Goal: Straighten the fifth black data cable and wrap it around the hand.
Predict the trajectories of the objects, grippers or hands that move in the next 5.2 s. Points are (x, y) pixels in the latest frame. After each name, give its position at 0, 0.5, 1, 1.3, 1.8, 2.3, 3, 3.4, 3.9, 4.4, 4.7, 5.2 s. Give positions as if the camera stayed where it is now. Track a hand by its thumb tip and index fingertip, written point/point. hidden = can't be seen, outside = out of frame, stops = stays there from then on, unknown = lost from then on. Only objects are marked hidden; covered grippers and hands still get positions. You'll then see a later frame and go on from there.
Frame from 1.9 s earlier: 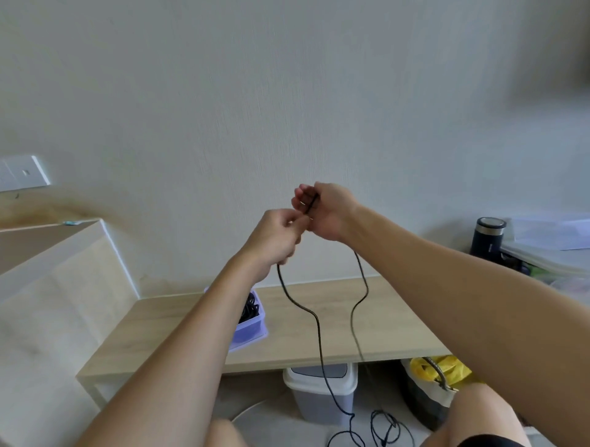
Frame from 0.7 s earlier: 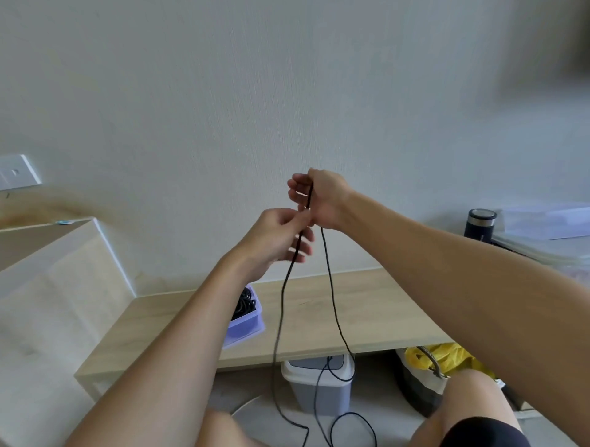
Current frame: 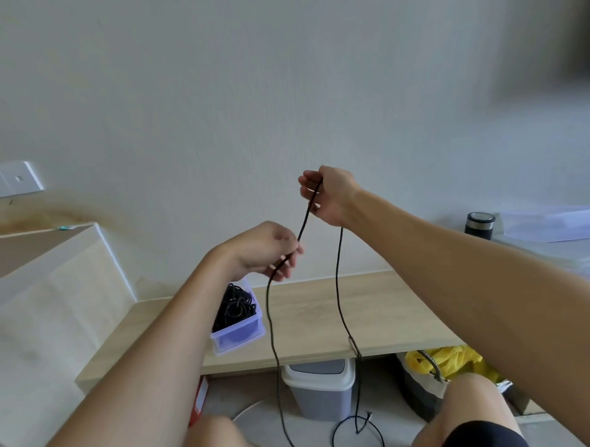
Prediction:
black data cable: (272, 332) (289, 323) (276, 328) (281, 324) (279, 322) (257, 317) (249, 322) (264, 317) (262, 329) (289, 330) (313, 325) (324, 314)
left hand: (297, 242)/(302, 256) (302, 208)/(310, 219) (302, 234)/(308, 250) (302, 209)/(310, 221) (294, 235)/(299, 250) (290, 263)/(291, 280) (265, 254)/(275, 268) (294, 248)/(302, 263) (296, 250)/(304, 264) (318, 264)/(322, 285) (324, 241)/(331, 252) (328, 287)/(336, 299)
right hand: (319, 177)/(305, 178) (310, 185)/(298, 184) (313, 180)/(298, 180) (310, 182)/(296, 181) (314, 177)/(300, 176) (323, 180)/(308, 175) (327, 190)/(318, 179) (332, 196)/(324, 183) (325, 208)/(315, 205) (327, 207)/(320, 203) (329, 210)/(322, 200) (330, 215)/(320, 212)

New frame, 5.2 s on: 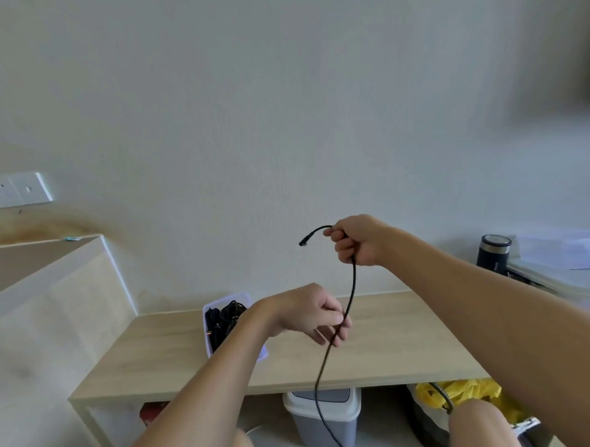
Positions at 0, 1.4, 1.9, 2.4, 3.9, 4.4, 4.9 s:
black data cable: (330, 346) (332, 358) (327, 361) (315, 366) (315, 362) (323, 344) (343, 356)
left hand: (336, 315)/(344, 329) (305, 295)/(330, 298) (311, 302)/(325, 307) (305, 307)/(300, 292) (314, 302)/(321, 288) (328, 294)/(346, 301) (322, 303)/(328, 289)
right hand: (338, 237)/(328, 234) (303, 309)/(304, 311) (311, 311)/(304, 313) (300, 311)/(305, 320) (326, 315)/(312, 299) unknown

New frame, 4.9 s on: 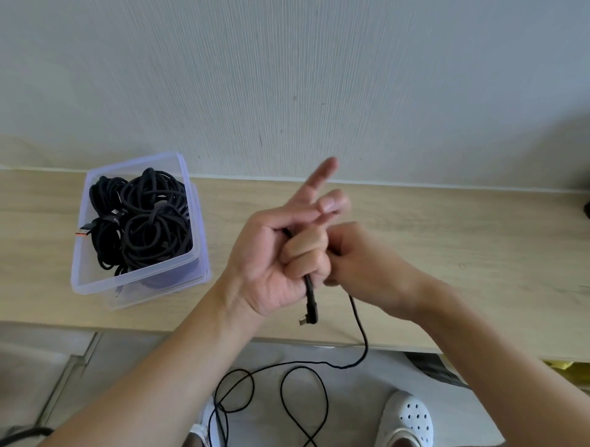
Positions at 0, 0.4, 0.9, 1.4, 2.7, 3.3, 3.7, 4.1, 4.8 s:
black data cable: (363, 355) (363, 350) (361, 348) (356, 343) (351, 346) (311, 274) (293, 243) (264, 220) (284, 231)
left hand: (336, 221)/(354, 183) (306, 235)/(313, 183) (317, 290)/(347, 295) (292, 231)/(301, 139) (283, 224)/(289, 126) (308, 321)/(343, 328) (292, 232)/(311, 126) (286, 263)/(310, 209) (281, 234)/(290, 140)
right hand: (305, 246)/(307, 265) (306, 277)/(317, 296) (314, 240)/(322, 246) (303, 255)/(313, 279) (311, 254)/(328, 277) (311, 229)/(319, 237) (313, 244)/(329, 268) (308, 259)/(314, 275) (294, 259)/(302, 287)

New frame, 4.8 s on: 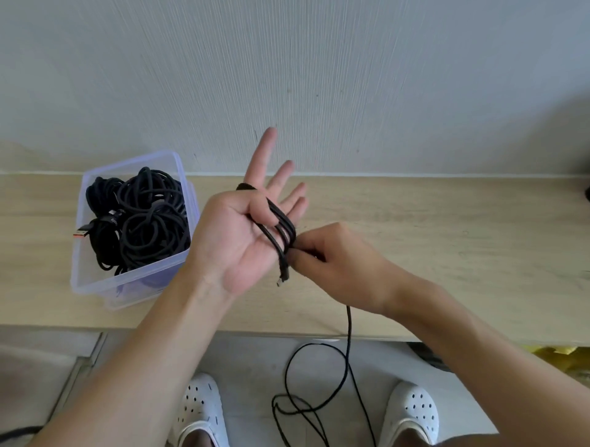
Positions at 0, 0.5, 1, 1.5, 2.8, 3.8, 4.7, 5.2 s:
black data cable: (280, 224) (308, 260) (283, 221) (302, 255) (318, 277) (266, 226) (301, 248) (285, 239)
left hand: (277, 227)/(283, 132) (300, 308)/(324, 306) (280, 224)/(290, 139) (303, 303)/(334, 304) (304, 333)/(347, 332) (292, 239)/(326, 178) (347, 253)/(328, 302) (306, 194)/(348, 210)
right hand: (292, 253)/(301, 279) (307, 227)/(312, 243) (294, 252)/(312, 275) (307, 233)/(314, 243) (327, 203)/(332, 226) (317, 234)/(320, 252) (371, 193)/(370, 214) (322, 213)/(305, 222)

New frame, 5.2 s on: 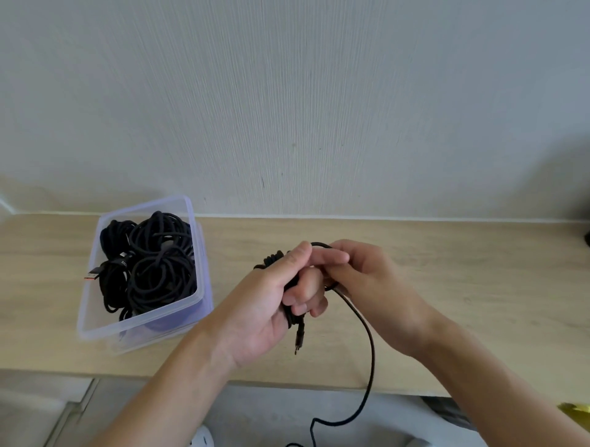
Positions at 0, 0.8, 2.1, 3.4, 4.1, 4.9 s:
black data cable: (288, 288) (286, 267) (271, 256) (248, 251) (278, 266) (293, 308)
left hand: (308, 245)/(349, 262) (283, 280)/(315, 201) (280, 293)/(296, 209) (268, 281)/(273, 207) (291, 292)/(317, 213) (284, 372)/(307, 359)
right hand: (324, 262)/(308, 270) (302, 299)/(307, 317) (298, 306)/(309, 327) (300, 306)/(296, 327) (300, 289)/(315, 316) (301, 278)/(324, 298)

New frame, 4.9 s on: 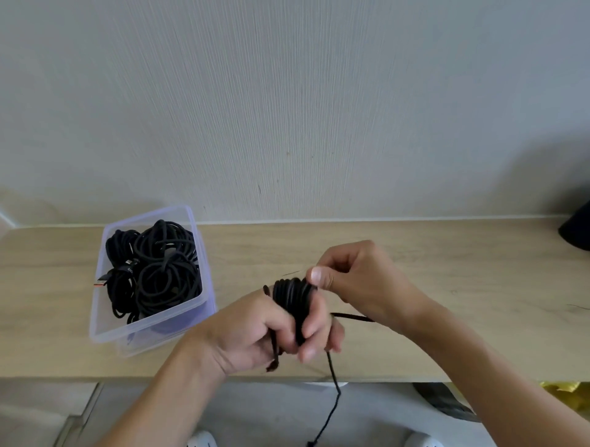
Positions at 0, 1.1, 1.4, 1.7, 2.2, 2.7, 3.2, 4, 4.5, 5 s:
black data cable: (295, 300) (315, 320) (253, 254) (249, 252) (307, 311) (249, 250) (316, 318) (277, 280) (289, 278) (301, 281)
left hand: (290, 357)/(310, 342) (305, 373)/(341, 365) (256, 264)/(270, 206) (273, 289)/(296, 241) (295, 357)/(332, 356) (260, 276)/(281, 242) (308, 363)/(346, 359) (266, 283)/(280, 247) (276, 283)/(293, 244) (294, 286)/(315, 248)
right hand: (301, 273)/(323, 291) (348, 227)/(339, 247) (295, 282)/(286, 302) (295, 289)/(298, 317) (319, 265)/(319, 281) (287, 305)/(297, 326) (318, 268)/(318, 285) (262, 306)/(278, 257) (273, 308)/(273, 288) (287, 316)/(283, 287)

